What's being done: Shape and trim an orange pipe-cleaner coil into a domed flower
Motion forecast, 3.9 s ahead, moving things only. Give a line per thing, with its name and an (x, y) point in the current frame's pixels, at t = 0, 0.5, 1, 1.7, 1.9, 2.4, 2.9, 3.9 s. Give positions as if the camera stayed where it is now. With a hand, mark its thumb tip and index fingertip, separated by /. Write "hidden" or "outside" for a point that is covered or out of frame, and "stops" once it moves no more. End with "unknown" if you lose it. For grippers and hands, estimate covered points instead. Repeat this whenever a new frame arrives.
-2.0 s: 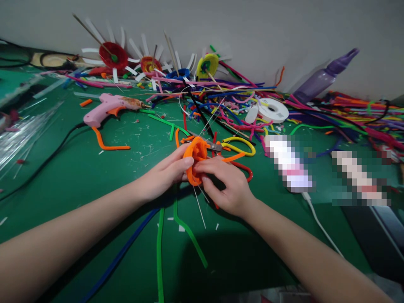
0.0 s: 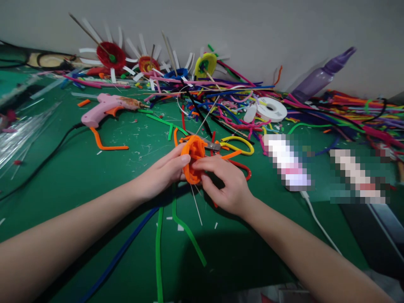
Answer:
right hand: (205, 175)/(193, 171) (203, 175)/(191, 173) (202, 174)/(192, 171) (202, 174)/(193, 172) (204, 174)/(193, 170) (204, 173)/(195, 171) (218, 160)/(217, 152) (212, 162)/(205, 161)

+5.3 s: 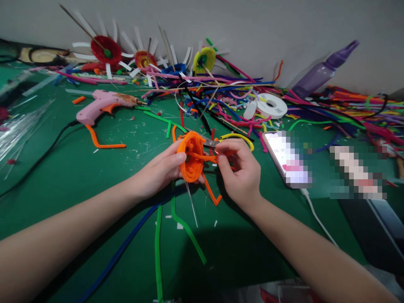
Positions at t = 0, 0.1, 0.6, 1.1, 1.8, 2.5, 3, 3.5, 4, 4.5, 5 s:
right hand: (222, 155)/(215, 150) (222, 155)/(215, 150) (217, 157)/(212, 156) (217, 156)/(210, 156) (216, 156)/(208, 152) (214, 157)/(206, 155) (213, 157)/(206, 156) (213, 158)/(207, 155) (212, 157)/(205, 156) stops

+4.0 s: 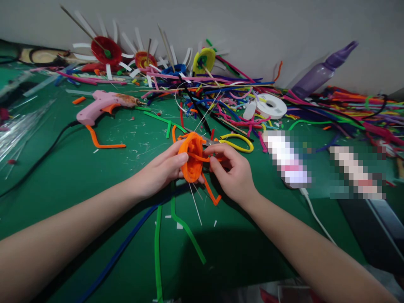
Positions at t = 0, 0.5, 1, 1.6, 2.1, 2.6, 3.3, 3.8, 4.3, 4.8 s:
orange pipe-cleaner coil flower: (192, 157) (193, 158) (193, 158) (188, 152) (186, 149) (189, 153) stops
left hand: (189, 153)/(202, 147) (192, 154)/(203, 150) (192, 154)/(202, 148) (186, 143)/(199, 142) (182, 140)/(198, 144) (187, 145)/(201, 144) stops
right hand: (211, 158)/(205, 156) (210, 158)/(204, 160) (210, 158)/(204, 159) (219, 155)/(214, 147) (213, 158)/(210, 157) (211, 154)/(208, 156) (209, 155)/(204, 150) (209, 156)/(203, 151) stops

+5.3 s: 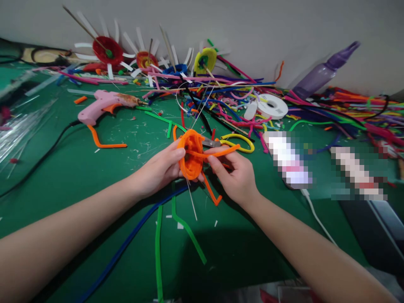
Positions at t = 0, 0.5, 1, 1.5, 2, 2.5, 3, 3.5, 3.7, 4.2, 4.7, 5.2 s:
right hand: (210, 158)/(204, 155) (209, 158)/(203, 157) (208, 159)/(203, 159) (207, 160)/(201, 160) (207, 160)/(201, 160) (207, 159)/(202, 160) (207, 159)/(201, 160) (207, 160)/(201, 161) (207, 159)/(201, 161) (205, 162)/(197, 163) (203, 163)/(196, 166) (203, 164)/(195, 167)

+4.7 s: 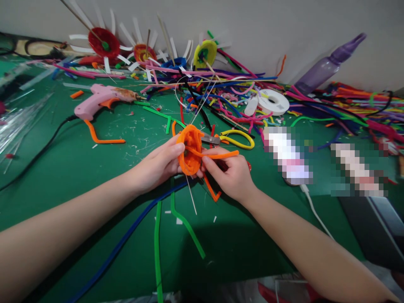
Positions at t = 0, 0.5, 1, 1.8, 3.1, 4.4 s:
right hand: (202, 158)/(195, 161) (202, 159)/(194, 162) (201, 161)/(196, 165) (201, 160)/(197, 154) (198, 168)/(189, 157) (195, 170)/(189, 159)

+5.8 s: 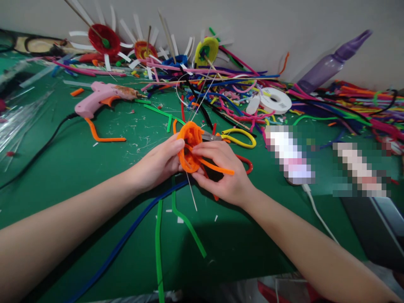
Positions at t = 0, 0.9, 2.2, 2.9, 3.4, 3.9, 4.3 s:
right hand: (195, 172)/(190, 155) (194, 172)/(191, 158) (196, 171)/(190, 159) (195, 172)/(190, 161) (196, 172)/(190, 161) (196, 171)/(190, 165) (202, 165)/(194, 159)

